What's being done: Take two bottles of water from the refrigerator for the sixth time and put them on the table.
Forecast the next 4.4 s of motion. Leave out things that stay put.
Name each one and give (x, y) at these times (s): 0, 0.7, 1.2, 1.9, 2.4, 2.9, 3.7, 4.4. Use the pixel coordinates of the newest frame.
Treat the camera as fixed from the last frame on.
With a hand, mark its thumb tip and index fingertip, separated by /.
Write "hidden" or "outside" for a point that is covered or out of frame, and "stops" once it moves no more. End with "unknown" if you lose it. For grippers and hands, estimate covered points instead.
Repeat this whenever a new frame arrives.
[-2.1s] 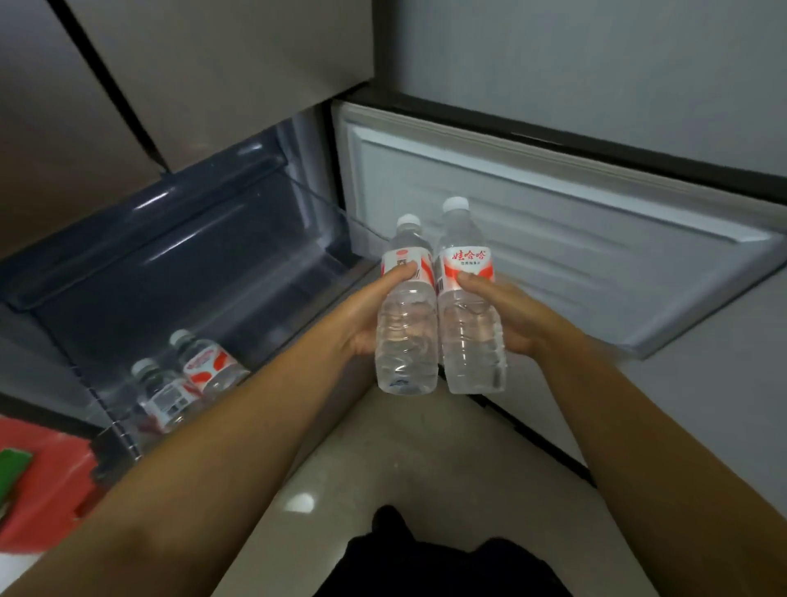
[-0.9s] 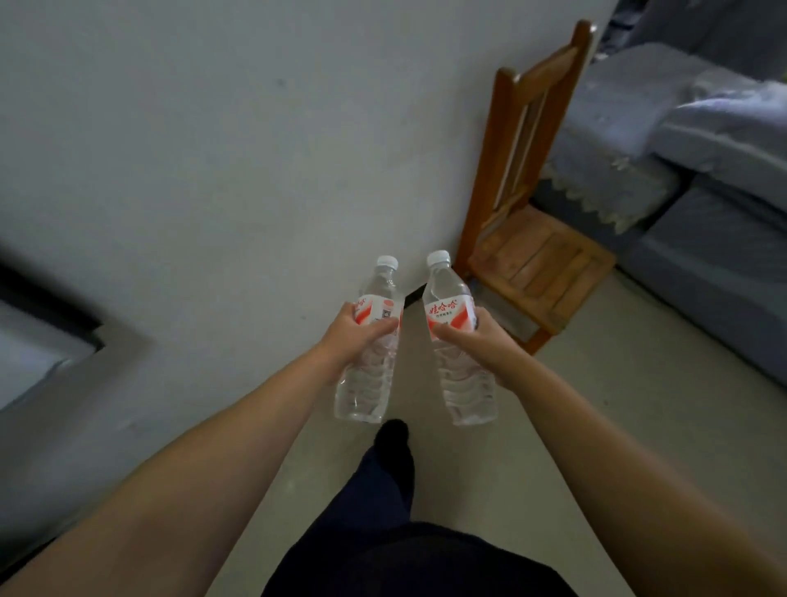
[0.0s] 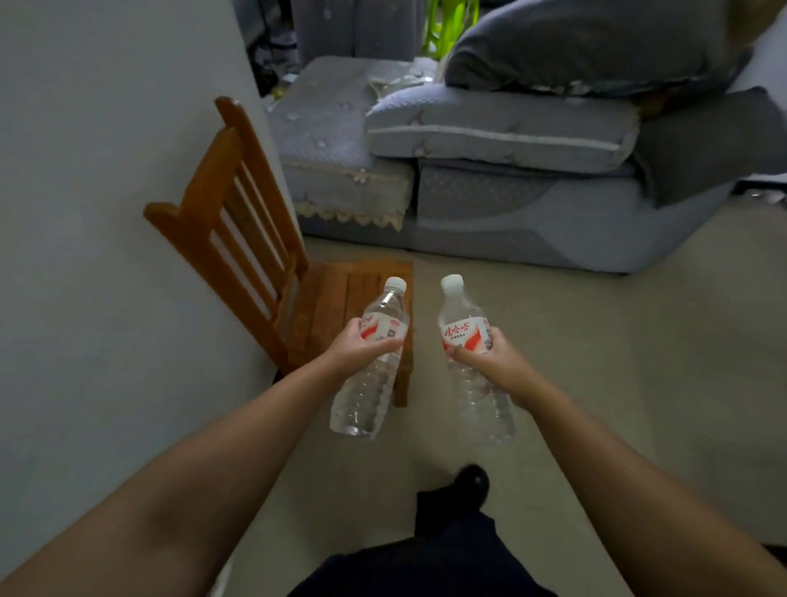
clear water bottle with red and white label: (373, 362) (591, 263) (717, 227) outside outside outside outside outside
clear water bottle with red and white label: (473, 361) (693, 289) outside outside outside outside outside outside
left hand: (403, 339)/(376, 323) (631, 251)/(596, 243) (755, 228)/(745, 228) outside outside outside outside outside
right hand: (446, 351)/(466, 333) (674, 268)/(680, 271) outside outside outside outside outside outside

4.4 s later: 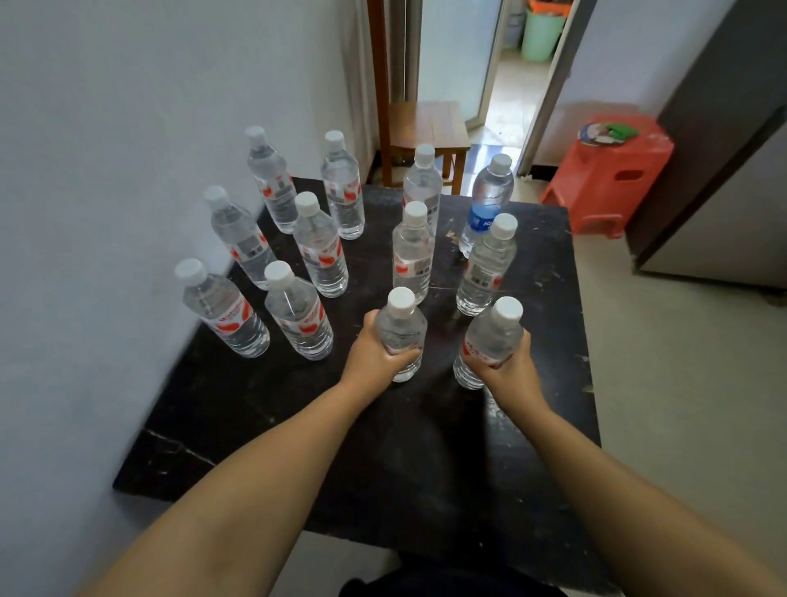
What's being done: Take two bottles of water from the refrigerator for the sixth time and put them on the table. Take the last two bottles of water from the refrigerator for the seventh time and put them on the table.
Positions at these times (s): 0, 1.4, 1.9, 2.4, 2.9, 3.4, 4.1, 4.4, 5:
left hand: (419, 351)/(393, 315) outside outside outside unknown
right hand: (466, 360)/(501, 325) outside outside outside unknown

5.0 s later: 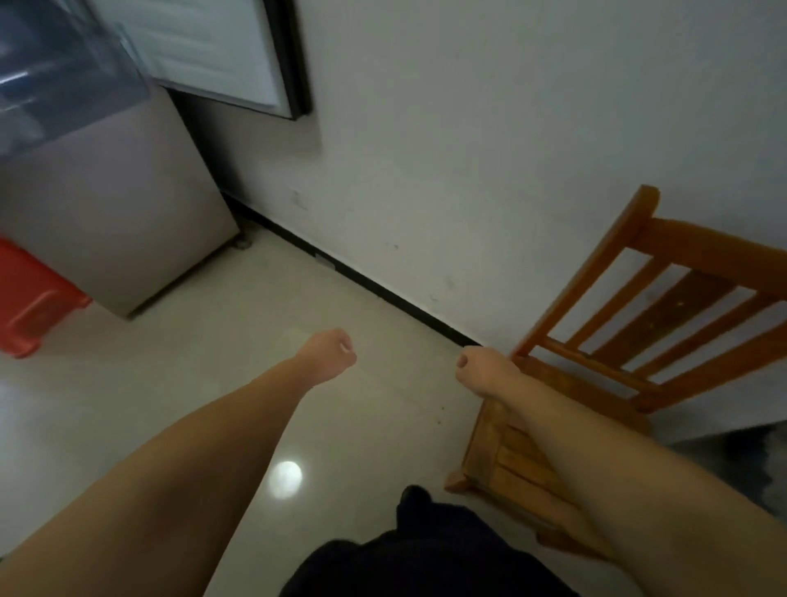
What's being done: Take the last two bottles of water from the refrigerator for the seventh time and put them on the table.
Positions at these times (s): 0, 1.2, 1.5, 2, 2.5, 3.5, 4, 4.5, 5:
clear water bottle with red and white label: hidden outside outside outside outside outside outside (30, 0) (129, 76)
clear water bottle with red and white label: hidden (15, 131) (15, 131) (15, 131) (15, 131) (14, 96) (26, 27) (84, 12) (178, 92)
left hand: (352, 352)/(349, 347) (130, 198)/(132, 203) (76, 124)/(77, 130) outside outside outside outside outside (136, 68)/(147, 76)
right hand: (461, 369)/(464, 377) (191, 175)/(201, 184) (120, 105)/(124, 113) outside outside/(13, 121) outside/(0, 88) outside outside/(68, 6) (160, 80)/(164, 77)

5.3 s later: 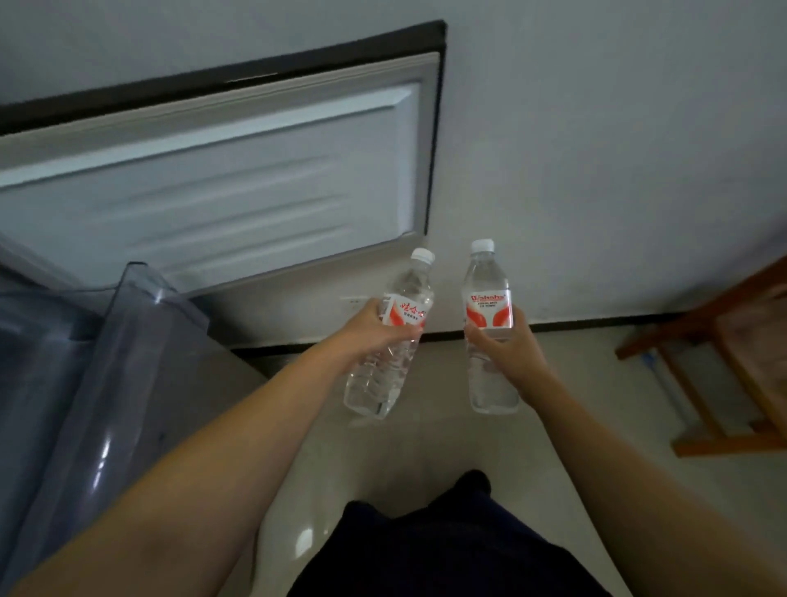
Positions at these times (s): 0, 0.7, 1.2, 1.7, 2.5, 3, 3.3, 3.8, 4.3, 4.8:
clear water bottle with red and white label: (392, 336) (611, 317) (757, 287) outside outside outside outside hidden hidden hidden
clear water bottle with red and white label: (491, 329) (721, 364) outside outside outside outside outside hidden hidden hidden
left hand: (427, 328)/(408, 311) (660, 319)/(630, 307) outside outside outside outside outside unknown
right hand: (461, 327)/(485, 307) (707, 343)/(731, 346) outside outside outside outside outside unknown

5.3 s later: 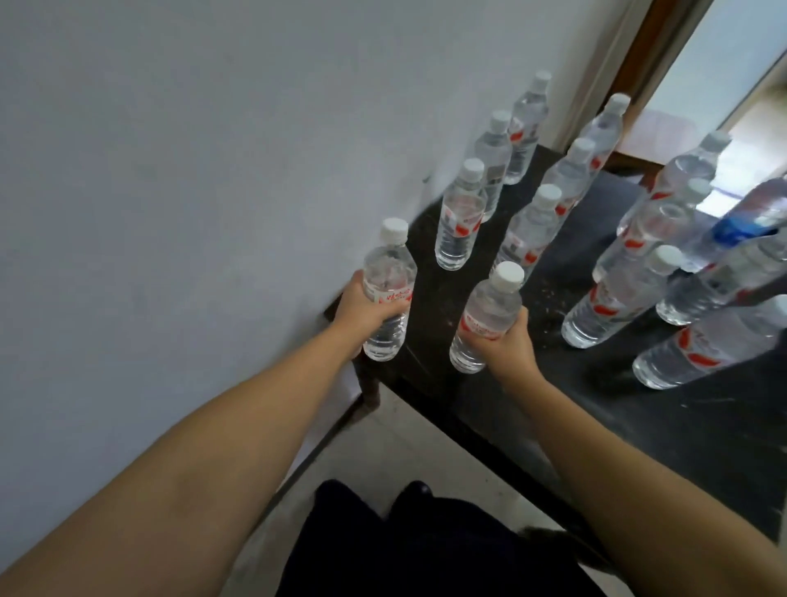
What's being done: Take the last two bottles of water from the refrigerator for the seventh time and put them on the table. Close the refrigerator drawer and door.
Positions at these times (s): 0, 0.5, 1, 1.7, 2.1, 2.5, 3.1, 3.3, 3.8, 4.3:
clear water bottle with red and white label: (389, 292) (398, 266) (402, 270) (402, 270) (402, 270) hidden hidden hidden hidden hidden
left hand: (411, 307)/(386, 284) (419, 283)/(392, 256) (410, 299)/(375, 281) (314, 377)/(312, 371) outside outside outside outside unknown
right hand: (455, 333)/(496, 304) (463, 323)/(503, 294) (461, 355)/(490, 328) (389, 381)/(394, 386) (230, 544)/(240, 529) outside outside outside unknown

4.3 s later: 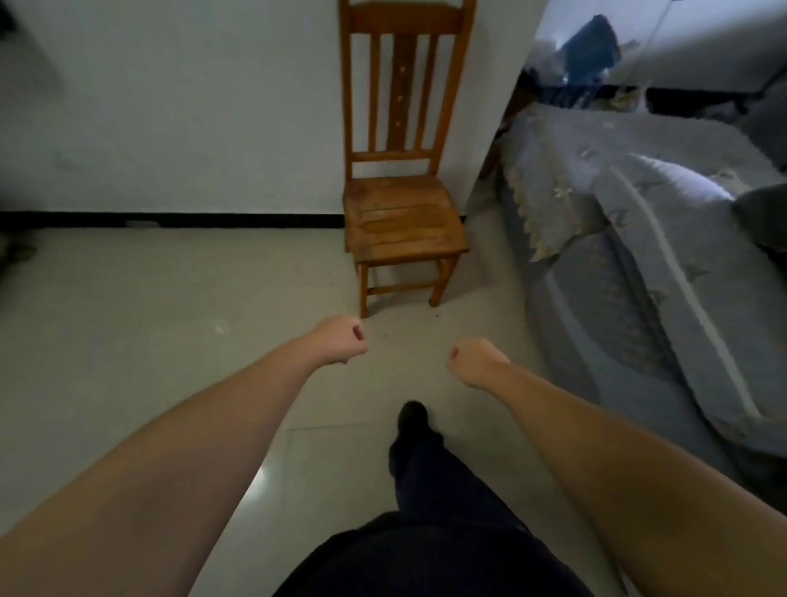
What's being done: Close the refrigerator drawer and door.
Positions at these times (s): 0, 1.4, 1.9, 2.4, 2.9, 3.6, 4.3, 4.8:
left hand: (367, 343)/(365, 346) outside outside outside outside outside outside outside
right hand: (457, 354)/(457, 360) (27, 135)/(29, 133) outside outside outside outside outside outside

